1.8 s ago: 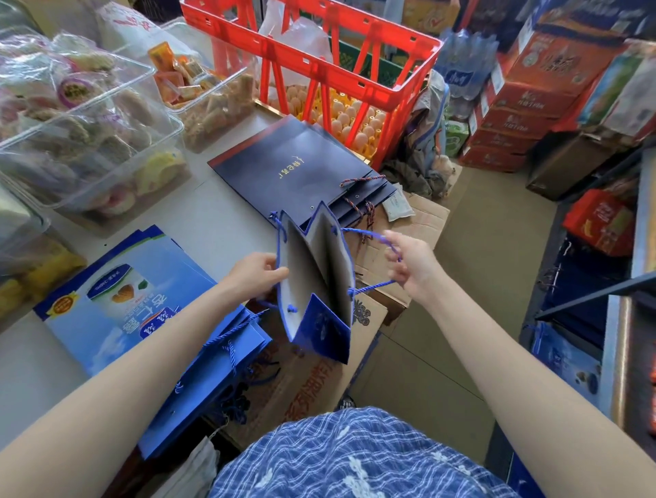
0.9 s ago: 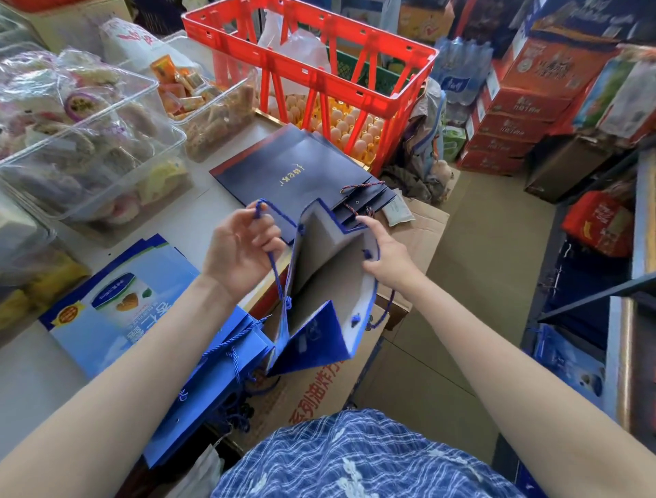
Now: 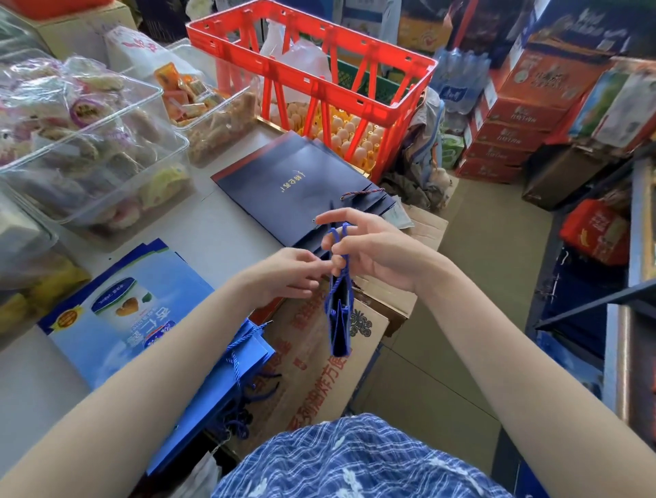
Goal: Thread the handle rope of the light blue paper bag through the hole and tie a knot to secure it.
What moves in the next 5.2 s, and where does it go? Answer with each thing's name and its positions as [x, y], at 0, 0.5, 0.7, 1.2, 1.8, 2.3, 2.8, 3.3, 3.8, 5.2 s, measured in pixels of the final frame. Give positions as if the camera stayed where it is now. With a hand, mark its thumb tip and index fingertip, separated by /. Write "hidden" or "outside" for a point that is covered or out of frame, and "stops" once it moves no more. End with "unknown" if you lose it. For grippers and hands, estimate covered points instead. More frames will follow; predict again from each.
light blue paper bag: [339, 303] [362, 285] [333, 297] [297, 279] [227, 376] [122, 408] [145, 388] [74, 438] [34, 448] [16, 462]
left hand: [337, 265]/[331, 274] [347, 264]/[346, 287] [342, 311]/[348, 330] [272, 285]/[252, 257] [147, 421]/[115, 387] [60, 469]/[56, 444] [186, 435]/[146, 440] [113, 495]/outside [92, 493]/outside outside/[87, 488]
right hand: [334, 253]/[314, 225] [354, 214]/[344, 191] [328, 195]/[319, 168] [377, 259]/[372, 247] [288, 333]/[293, 312] [139, 484]/[137, 442] [218, 413]/[237, 349] [153, 452]/[169, 382] [112, 477]/[131, 410] [135, 442]/[140, 418]

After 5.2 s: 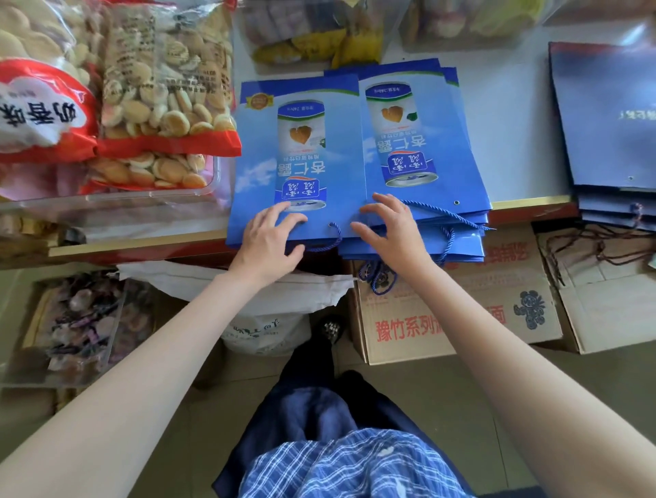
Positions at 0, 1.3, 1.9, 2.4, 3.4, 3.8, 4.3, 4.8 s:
light blue paper bag: [298, 159] [301, 156] [301, 155] [316, 150] stops
light blue paper bag: [418, 144] [458, 138] [448, 136] [452, 140] [469, 154] [455, 193] [473, 202] [485, 188]
stack of light blue paper bags: [420, 169] [457, 160] [452, 114] stops
left hand: [300, 247]/[300, 220] [304, 213]/[293, 195] [280, 228]/[278, 203] [374, 205]/[384, 187] [466, 219]/[466, 226] [517, 263]/[519, 270] [545, 293]/[538, 296] [563, 275]/[557, 280]
right hand: [353, 222]/[359, 208] [386, 193]/[389, 171] [349, 227]/[356, 196] [500, 209]/[516, 197] [517, 242]/[493, 232] [532, 259]/[523, 256] [629, 260]/[641, 262] [581, 303]/[573, 303]

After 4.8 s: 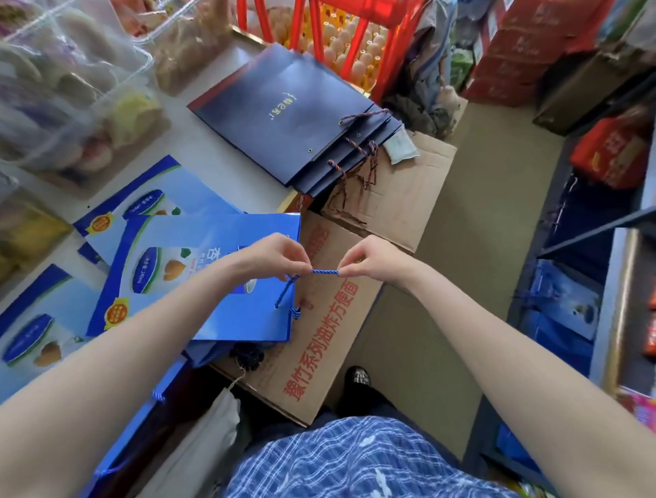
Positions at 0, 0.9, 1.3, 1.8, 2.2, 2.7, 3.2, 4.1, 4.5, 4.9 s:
light blue paper bag: [200, 277] [240, 259] [228, 235] [160, 180] [282, 223] [384, 246] [370, 240] [430, 252] [411, 253] [403, 259]
left hand: [310, 270]/[310, 277] [256, 206]/[269, 186] [264, 161]/[275, 142] outside outside [378, 137]/[380, 142] [358, 155]/[360, 152] [394, 139]/[400, 145] [383, 138]/[388, 145] [376, 143]/[379, 151]
right hand: [336, 273]/[337, 274] [412, 214]/[414, 216] [289, 196]/[290, 190] [314, 45]/[301, 41] [379, 15]/[361, 16] [495, 81]/[478, 81] [528, 24]/[501, 10] [413, 148]/[429, 146] [404, 151]/[409, 142] [394, 154]/[398, 157]

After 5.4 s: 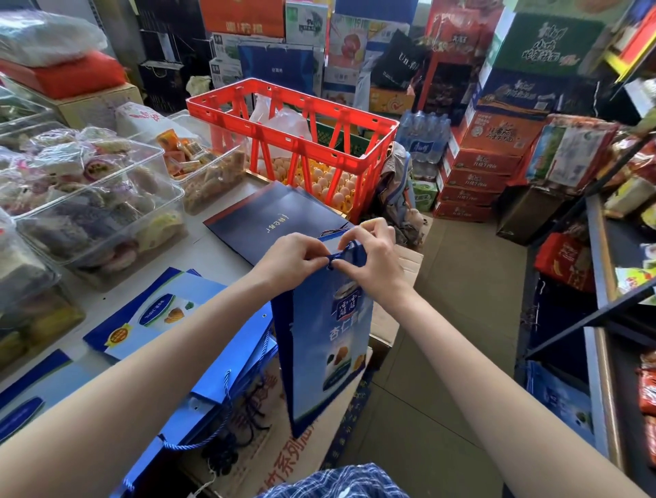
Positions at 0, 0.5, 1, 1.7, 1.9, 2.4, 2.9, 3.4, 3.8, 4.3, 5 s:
light blue paper bag: [328, 329] [334, 335] [319, 348] [337, 354] [348, 359] [346, 348] [366, 335] [353, 292] [340, 325] [330, 321] [318, 321]
left hand: [326, 255]/[332, 259] [322, 282]/[326, 267] [319, 314]/[328, 299] [329, 308]/[340, 301] [340, 311]/[351, 304] [323, 302]/[323, 300] [314, 285]/[322, 280] [353, 268]/[350, 272] [336, 283]/[345, 275] [329, 275]/[341, 268] [311, 273]/[324, 266]
right hand: [330, 259]/[338, 244] [325, 277]/[328, 269] [330, 287]/[321, 286] [340, 301]/[334, 294] [349, 302]/[344, 299] [382, 284]/[380, 279] [389, 295]/[392, 297] [402, 268]/[401, 266] [420, 236]/[418, 222] [412, 229]/[403, 214] [410, 236]/[410, 223]

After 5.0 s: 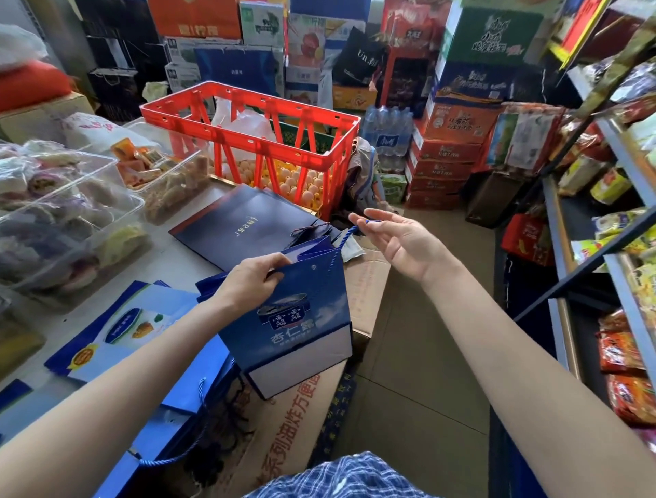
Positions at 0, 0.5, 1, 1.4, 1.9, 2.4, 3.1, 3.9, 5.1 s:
light blue paper bag: [287, 318] [304, 322] [283, 325] [293, 309] [285, 299] [297, 301] [276, 338] [306, 363] [297, 342]
left hand: [277, 272]/[290, 264] [284, 276]/[293, 272] [278, 278]/[288, 265] [300, 291]/[308, 285] [299, 323]/[310, 305] [307, 281]/[310, 261] [297, 290]/[301, 289] [317, 337]/[321, 325] [320, 292]/[317, 304]
right hand: [369, 226]/[368, 213] [336, 266]/[340, 265] [320, 272]/[317, 273] [327, 269]/[328, 271] [320, 277]/[327, 284] [323, 275]/[336, 256] [313, 294]/[305, 295] [322, 313]/[325, 313] [319, 301]/[315, 292]

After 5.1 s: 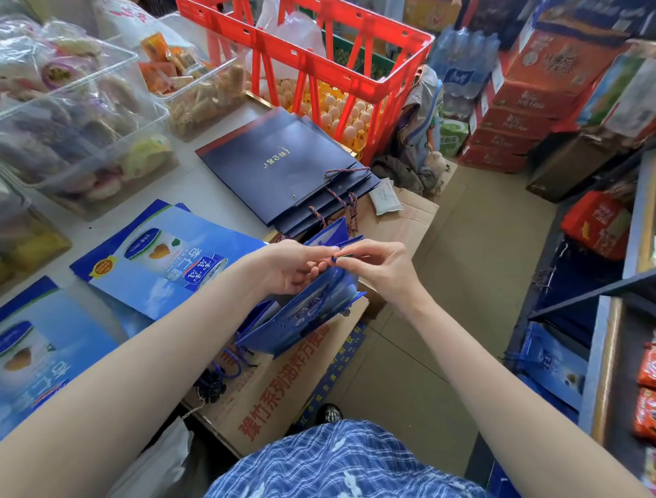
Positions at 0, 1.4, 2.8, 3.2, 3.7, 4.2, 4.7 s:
light blue paper bag: [305, 303] [304, 313] [295, 305] [287, 301] [274, 304] [284, 296] [281, 302]
left hand: [342, 252]/[336, 265] [320, 247]/[319, 248] [313, 249]/[314, 256] [300, 245]/[300, 252] [304, 249]/[299, 248] [295, 240]/[300, 243] [302, 246]/[306, 247]
right hand: [338, 263]/[335, 252] [327, 258]/[323, 254] [315, 255]/[312, 248] [304, 253]/[309, 245] [307, 242]/[305, 236] [317, 243]/[314, 237] [319, 247]/[325, 232]

